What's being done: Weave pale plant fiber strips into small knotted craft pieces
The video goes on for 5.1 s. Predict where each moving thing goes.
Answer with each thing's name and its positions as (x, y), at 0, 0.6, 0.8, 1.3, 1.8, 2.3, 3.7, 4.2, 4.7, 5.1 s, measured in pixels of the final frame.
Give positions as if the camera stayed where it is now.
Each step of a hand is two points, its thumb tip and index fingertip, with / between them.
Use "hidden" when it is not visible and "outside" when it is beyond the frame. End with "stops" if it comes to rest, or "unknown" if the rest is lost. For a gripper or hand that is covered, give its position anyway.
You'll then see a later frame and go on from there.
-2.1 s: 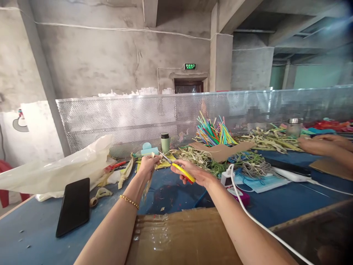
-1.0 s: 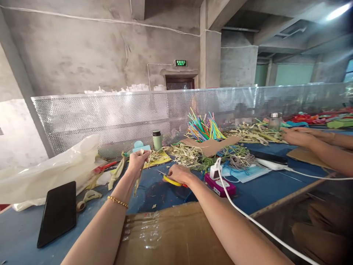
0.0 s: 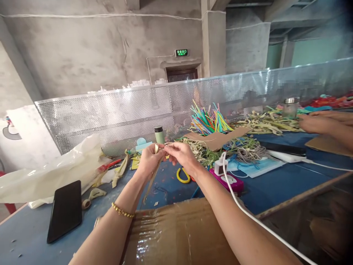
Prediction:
bundle of pale plant fiber strips: (154, 168) (164, 173) (164, 176) (163, 177) (158, 183) (160, 169) (160, 168) (160, 170) (163, 172) (157, 169)
left hand: (168, 149)/(166, 149) (162, 145)/(170, 154) (164, 146)/(171, 160) (156, 139)/(167, 165) (160, 153)/(162, 179) (163, 148)/(169, 155) (167, 151)/(167, 158) (167, 152)/(164, 160) (163, 152)/(166, 155) (168, 150)/(170, 152)
right hand: (163, 147)/(164, 151) (165, 144)/(166, 148) (161, 148)/(162, 153) (159, 150)/(158, 154) (155, 158)/(153, 155) (165, 145)/(166, 148) (165, 148)/(167, 151) (165, 148)/(168, 151) (166, 147)/(166, 150) (168, 147)/(169, 151)

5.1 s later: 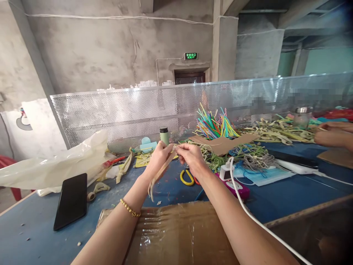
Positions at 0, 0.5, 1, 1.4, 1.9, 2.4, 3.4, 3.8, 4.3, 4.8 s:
bundle of pale plant fiber strips: (162, 169) (167, 171) (163, 177) (160, 173) (157, 179) (171, 154) (163, 165) (166, 161) (166, 170) (165, 170)
left hand: (174, 151)/(176, 153) (174, 151)/(172, 160) (170, 146)/(172, 149) (172, 145)/(175, 147) (173, 144)/(175, 147) (171, 149)/(172, 155) (173, 150)/(173, 155) (178, 149)/(179, 158) (178, 150)/(182, 155) (181, 152)/(182, 157)
right hand: (174, 147)/(176, 151) (173, 150)/(172, 152) (168, 155)/(169, 158) (168, 157)/(170, 161) (167, 157)/(168, 161) (177, 152)/(176, 154) (176, 146)/(176, 148) (170, 148)/(170, 151) (173, 146)/(172, 146) (173, 145)/(172, 147)

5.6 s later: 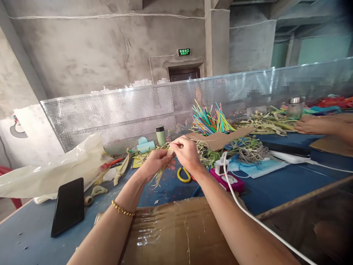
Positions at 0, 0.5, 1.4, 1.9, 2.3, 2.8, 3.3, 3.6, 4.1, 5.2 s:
bundle of pale plant fiber strips: (165, 160) (166, 161) (170, 158) (170, 157) (173, 153) (175, 151) (176, 150) stops
left hand: (177, 156)/(176, 161) (170, 149)/(175, 153) (173, 160)/(172, 163) (173, 154)/(175, 163) (176, 158)/(176, 162) (170, 159)/(170, 165) (167, 160)/(167, 165) (166, 159)/(165, 165) (173, 163)/(171, 163) (170, 160)/(169, 162)
right hand: (172, 144)/(172, 147) (173, 143)/(173, 145) (178, 139)/(178, 142) (179, 138)/(179, 143) (181, 138)/(181, 143) (187, 136)/(187, 141) (188, 135)/(189, 142) (188, 135)/(189, 142) (191, 134)/(191, 139) (191, 133)/(190, 138)

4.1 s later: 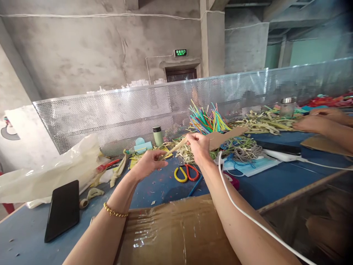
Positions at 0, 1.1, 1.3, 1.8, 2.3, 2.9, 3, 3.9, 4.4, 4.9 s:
bundle of pale plant fiber strips: (174, 149) (174, 149) (173, 149) (167, 144) (150, 139) (160, 151) (160, 152) (166, 155) (163, 156) (158, 157)
left hand: (169, 163)/(167, 163) (167, 161)/(166, 162) (164, 163)/(164, 166) (154, 156)/(156, 159) (144, 152)/(147, 153) (156, 154)/(158, 159) (156, 154)/(158, 159) (167, 146)/(170, 147) (164, 144)/(166, 147) (164, 148)/(163, 151)
right hand: (187, 134)/(187, 140) (186, 134)/(186, 138) (184, 134)/(184, 138) (184, 133)/(181, 136) (181, 137)/(178, 140) (161, 156)/(160, 159) (161, 156)/(161, 161) (165, 143)/(160, 144) (162, 146)/(158, 144) (161, 146)/(155, 144)

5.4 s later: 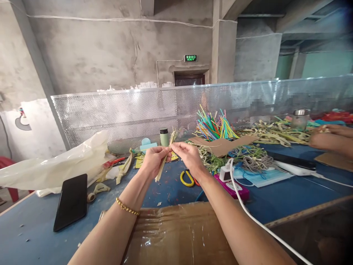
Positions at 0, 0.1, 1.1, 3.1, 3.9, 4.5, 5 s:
bundle of pale plant fiber strips: (165, 158) (166, 156) (172, 149) (160, 159) (162, 162) (163, 166) (155, 165)
left hand: (173, 148)/(171, 153) (173, 150)/(172, 155) (172, 152)/(174, 155) (165, 157)/(164, 157) (168, 154)/(166, 154) (170, 160)/(169, 159) (163, 158)/(162, 158)
right hand: (173, 145)/(170, 147) (174, 145)/(173, 148) (171, 146)/(176, 154) (188, 154)/(192, 155) (172, 154)/(174, 157) (168, 160)/(170, 163) (183, 172)/(186, 170)

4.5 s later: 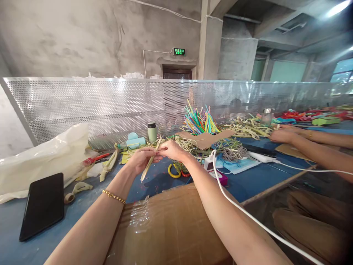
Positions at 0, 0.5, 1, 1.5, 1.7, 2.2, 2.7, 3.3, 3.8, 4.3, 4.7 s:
bundle of pale plant fiber strips: (151, 159) (144, 158) (124, 148) (145, 156) (145, 158) (143, 158) (147, 157) (142, 156) (142, 154) (140, 148) (146, 144)
left hand: (159, 153)/(158, 152) (152, 152)/(151, 151) (125, 150)/(128, 149) (151, 149)/(150, 148) (152, 150)/(151, 149) (150, 151)/(149, 149) (152, 150)/(152, 149) (148, 149)/(147, 148) (145, 145)/(145, 145) (141, 139)/(138, 140) (145, 136)/(141, 136)
right hand: (157, 154)/(158, 157) (172, 164)/(174, 162) (188, 154)/(185, 152) (154, 152)/(151, 152) (155, 150)/(156, 153) (166, 142)/(165, 145) (154, 159)/(155, 158) (153, 163)/(152, 160) (156, 148)/(160, 151) (156, 147)/(159, 148) (149, 151)/(156, 155)

